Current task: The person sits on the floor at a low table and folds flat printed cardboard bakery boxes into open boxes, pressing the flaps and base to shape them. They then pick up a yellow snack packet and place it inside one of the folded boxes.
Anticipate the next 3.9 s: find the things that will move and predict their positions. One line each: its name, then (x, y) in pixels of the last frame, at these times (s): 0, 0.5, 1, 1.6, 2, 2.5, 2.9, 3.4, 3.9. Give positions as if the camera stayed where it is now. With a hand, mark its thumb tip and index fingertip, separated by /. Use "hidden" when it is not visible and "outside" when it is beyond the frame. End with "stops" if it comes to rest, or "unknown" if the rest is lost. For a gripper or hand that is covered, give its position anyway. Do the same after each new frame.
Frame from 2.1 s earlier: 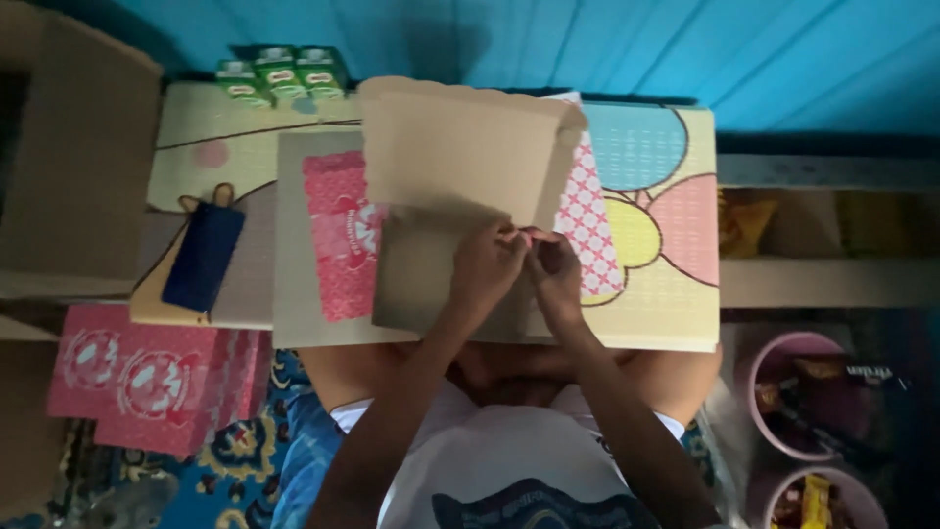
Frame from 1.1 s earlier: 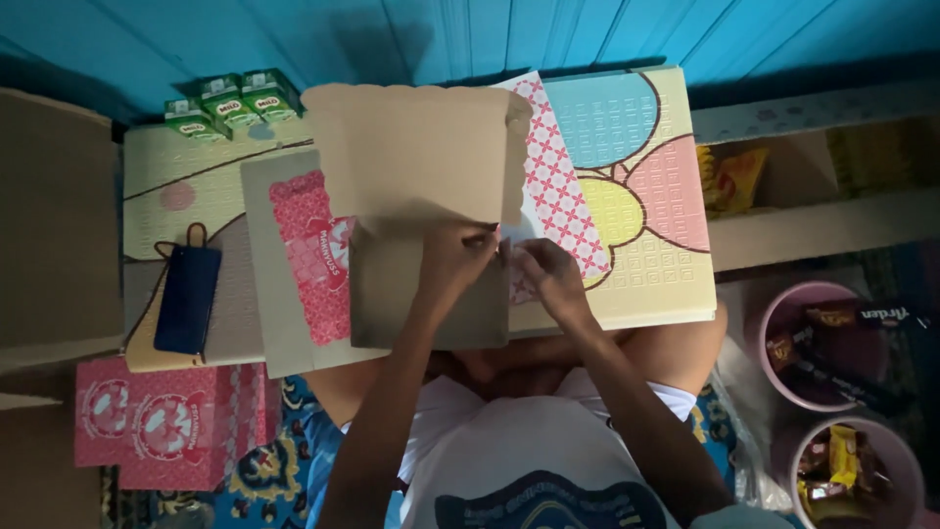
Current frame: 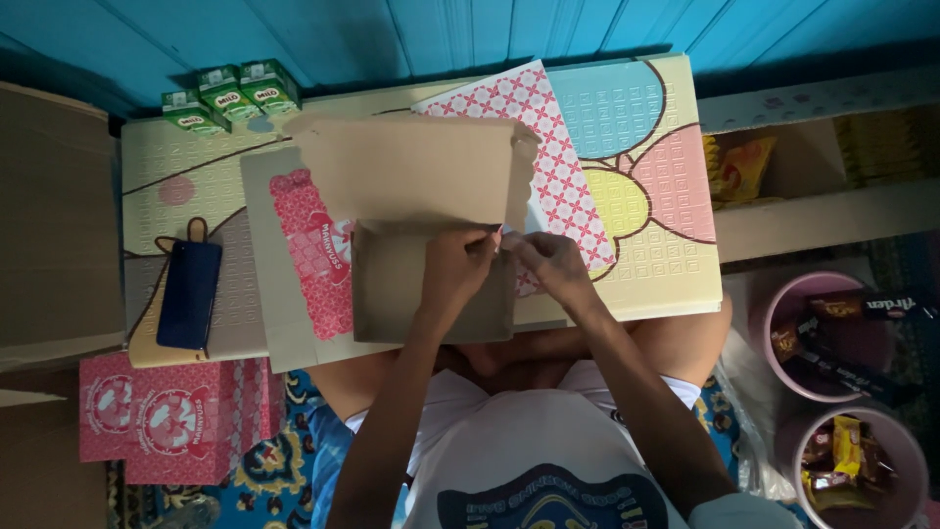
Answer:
pink patterned folded cardboard bakery box: (426, 225) (428, 225) (426, 223) (425, 224) (423, 227) (431, 229) (431, 228) (457, 221) (473, 209)
dark blue smartphone: (190, 294) (190, 294) (190, 294) (190, 294) (190, 294) (190, 294) (190, 294) (172, 292) (131, 348)
left hand: (483, 239)/(493, 254) (484, 239)/(491, 256) (487, 236)/(495, 252) (492, 247)/(495, 243) (498, 256)/(502, 244) (496, 263)/(503, 246) (490, 292)/(480, 243) (212, 273)/(143, 260) (153, 333)/(148, 309)
right hand: (515, 244)/(515, 252) (518, 246)/(511, 255) (520, 251)/(510, 258) (513, 246)/(511, 256) (507, 243)/(510, 253) (517, 250)/(516, 251) (509, 252)/(519, 261) (523, 247)/(539, 247) (541, 241)/(550, 243)

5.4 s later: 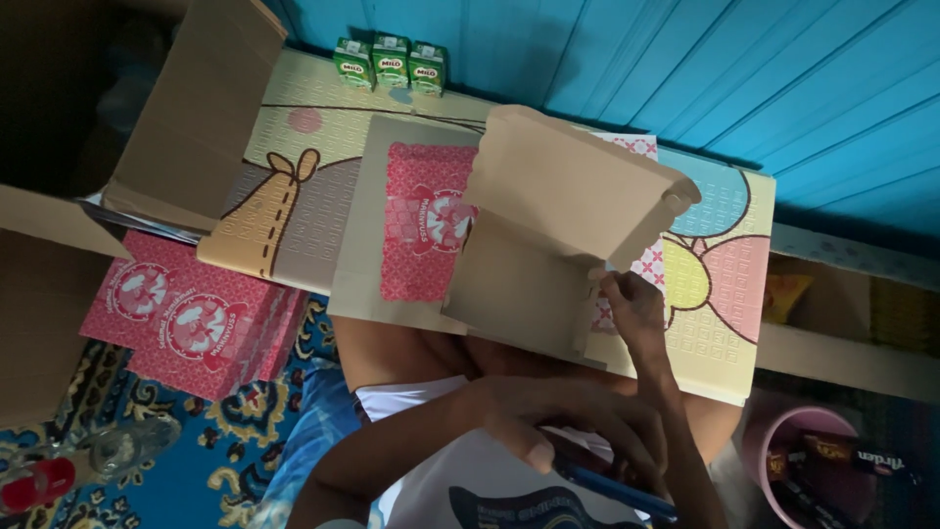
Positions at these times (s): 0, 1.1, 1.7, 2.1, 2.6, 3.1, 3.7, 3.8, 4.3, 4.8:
pink patterned folded cardboard bakery box: (546, 235) (545, 242) (548, 236) (587, 249) (602, 248) (604, 245) (606, 256) (607, 260) (610, 265) (610, 270)
dark blue smartphone: (605, 482) (288, 204) (280, 199) stops
left hand: (538, 464)/(645, 489) (331, 178)/(280, 180) (490, 257)/(467, 253) (510, 291)/(507, 293) (531, 284)/(527, 275) (523, 290)/(515, 274) (518, 283)/(515, 272) (517, 278)/(514, 269) (520, 277)/(511, 272) (518, 271)/(514, 292)
right hand: (605, 279)/(603, 288) (608, 283)/(603, 296) (600, 279)/(601, 283) (645, 271)/(638, 269) (660, 282)/(686, 263) (561, 270)/(561, 282) (531, 256)/(531, 260) (535, 259)/(537, 265) (541, 267)/(544, 280) (544, 269)/(549, 288)

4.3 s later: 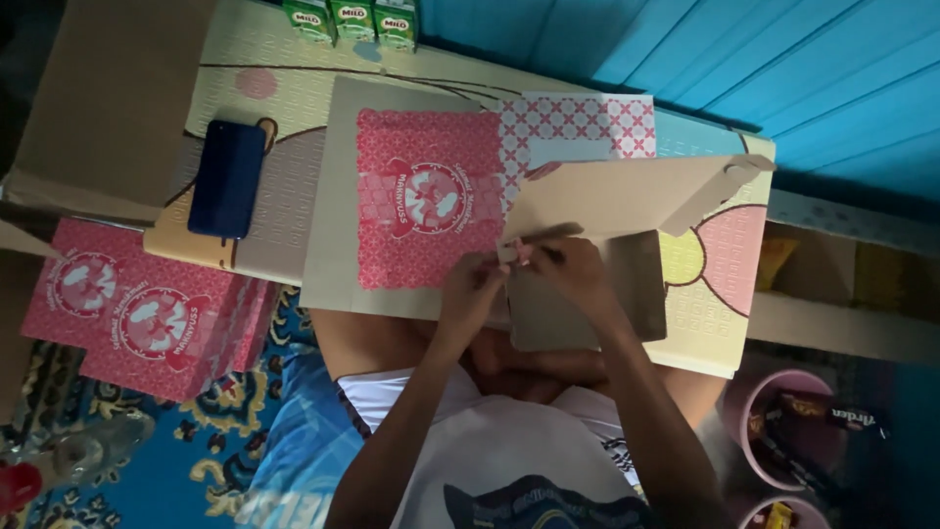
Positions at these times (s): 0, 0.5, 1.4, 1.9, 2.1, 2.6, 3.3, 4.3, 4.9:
pink patterned folded cardboard bakery box: (599, 247) (601, 253) (605, 251) (603, 246) (599, 244) (583, 246) (557, 254) (571, 246) (567, 247)
left hand: (505, 262)/(494, 253) (503, 257)/(500, 279) (509, 254)/(511, 265) (515, 263)/(518, 262) (518, 261)/(513, 259) (519, 257)/(501, 266) (482, 229)/(473, 240) (509, 255)/(479, 201) (481, 248)/(488, 212)
right hand: (527, 250)/(530, 263) (531, 253)/(535, 271) (523, 260)/(520, 255) (523, 249)/(520, 249) (529, 255)/(523, 252) (645, 266)/(648, 256) (634, 245)/(628, 251) (658, 205)/(658, 210) (636, 260)/(642, 223)

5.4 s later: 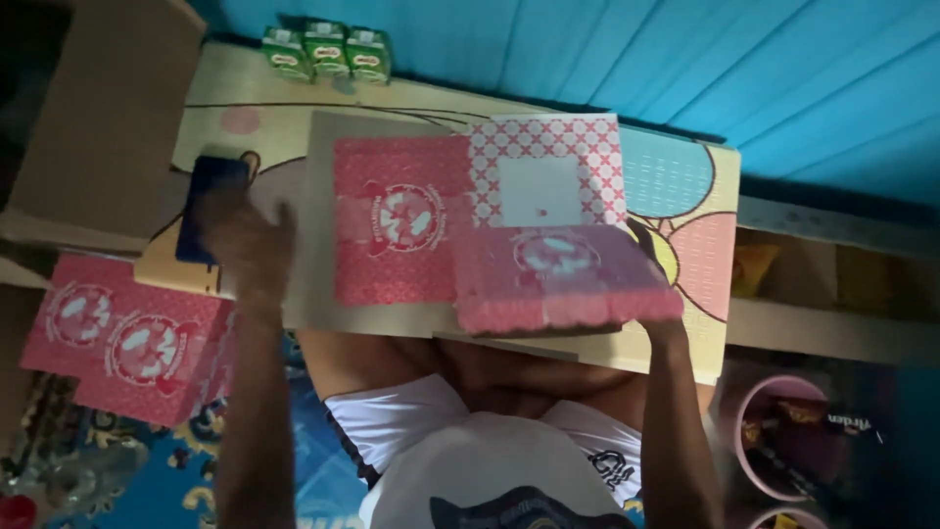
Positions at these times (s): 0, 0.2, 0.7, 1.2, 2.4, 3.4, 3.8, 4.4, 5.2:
pink patterned folded cardboard bakery box: (558, 279) (568, 278) (578, 279) (569, 281) (571, 286) (575, 290) (567, 292) (591, 298) (570, 267)
dark blue smartphone: (211, 203) (216, 198) (332, 274) (604, 507) (616, 436) (244, 216) (248, 232) stops
left hand: (284, 192)/(232, 191) (249, 207)/(191, 182) (331, 315)/(341, 305) outside/(650, 506) (570, 485)/(625, 434) (274, 204)/(226, 201) (342, 243)/(300, 209) (505, 305)/(501, 259) (494, 260)/(480, 248)
right hand: (587, 263)/(602, 272) (572, 253)/(584, 260) (578, 275)/(583, 275) (608, 315)/(609, 309) (609, 330)/(612, 308) (624, 270)/(639, 237) (632, 267)/(653, 230) (651, 269)/(655, 256) (629, 252)/(636, 282)

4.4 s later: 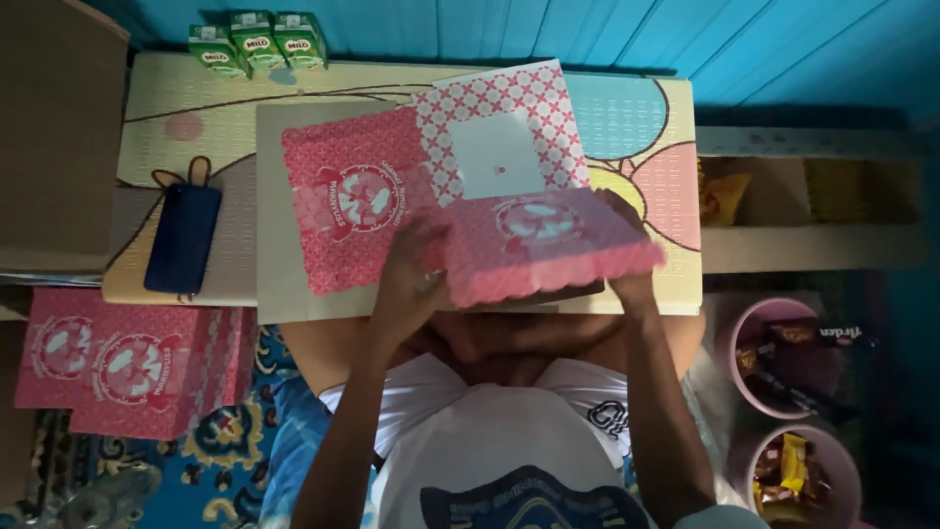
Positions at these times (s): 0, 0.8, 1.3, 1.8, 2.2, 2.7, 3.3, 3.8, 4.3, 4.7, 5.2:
pink patterned folded cardboard bakery box: (540, 247) (516, 219) (534, 170) (512, 185) (532, 154) (525, 178) (507, 170) (499, 171) stops
left hand: (457, 269)/(446, 223) (443, 225)/(425, 216) (491, 245)/(486, 238) (524, 260)/(537, 260) (465, 313)/(468, 293) (444, 277)/(464, 252) (536, 336)/(527, 297) (526, 295)/(532, 278) (540, 293)/(533, 289) (531, 285)/(528, 283) (538, 259)/(538, 263)
right hand: (604, 209)/(609, 195) (580, 194)/(593, 225) (556, 97)/(560, 87) (487, 47)/(494, 27) (590, 218)/(650, 173) (573, 241)/(658, 198) (600, 152)/(617, 81) (591, 197)/(615, 168) (557, 272)/(559, 262) stops

